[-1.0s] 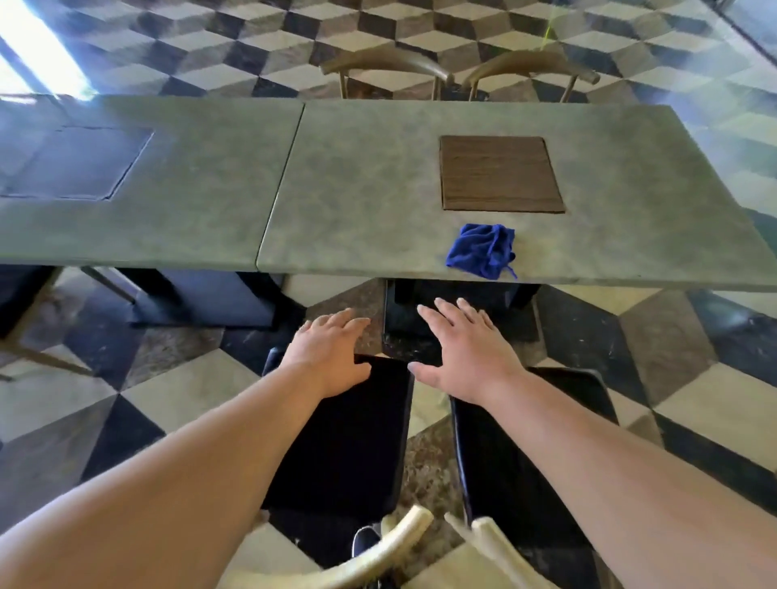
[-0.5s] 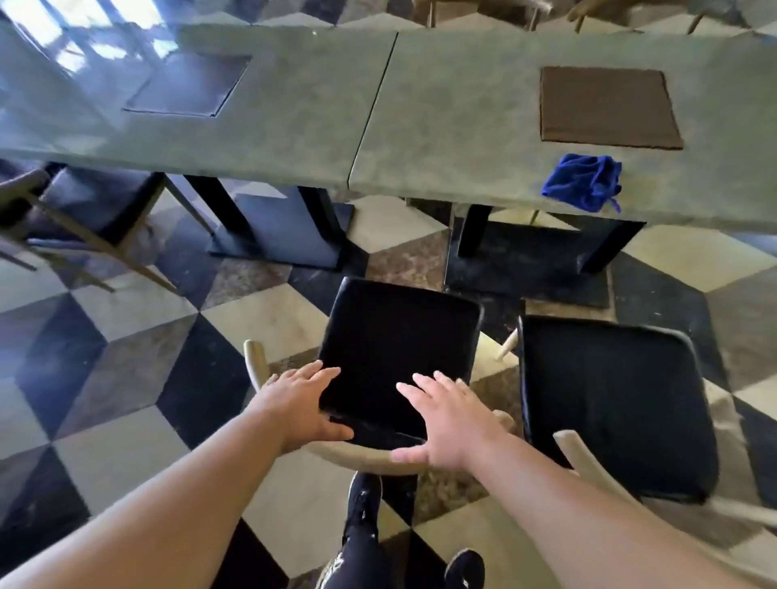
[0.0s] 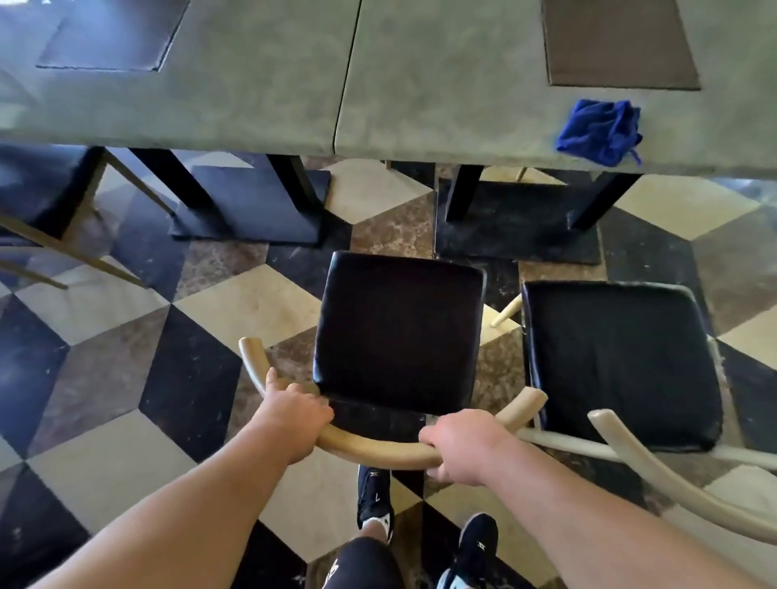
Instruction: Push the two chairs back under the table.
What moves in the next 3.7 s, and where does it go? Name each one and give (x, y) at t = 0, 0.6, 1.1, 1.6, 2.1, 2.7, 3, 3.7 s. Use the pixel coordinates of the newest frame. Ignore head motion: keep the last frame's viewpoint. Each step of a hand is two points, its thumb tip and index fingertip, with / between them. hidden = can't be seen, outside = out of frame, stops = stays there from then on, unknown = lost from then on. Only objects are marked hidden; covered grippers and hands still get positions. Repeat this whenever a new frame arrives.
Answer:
wooden chair with black seat: (396, 352) (410, 273) (409, 264) (400, 261) (400, 261) (400, 261) (400, 261) (404, 267)
wooden chair with black seat: (625, 376) (625, 376) (625, 376) (625, 376) (640, 387) (622, 324) (618, 285) (630, 273)
left hand: (305, 436)/(324, 418) (350, 307)/(360, 302) (374, 309)/(383, 274) (622, 398)/(607, 325) (729, 541)/(708, 490) (643, 380)/(647, 374) (632, 318)/(638, 312) (515, 293)/(505, 260)
right hand: (430, 467)/(438, 452) (461, 317)/(465, 313) (454, 325)/(457, 278) (657, 421)/(663, 339) outside (753, 424)/(739, 401) (733, 359)/(721, 339) (620, 292)/(613, 266)

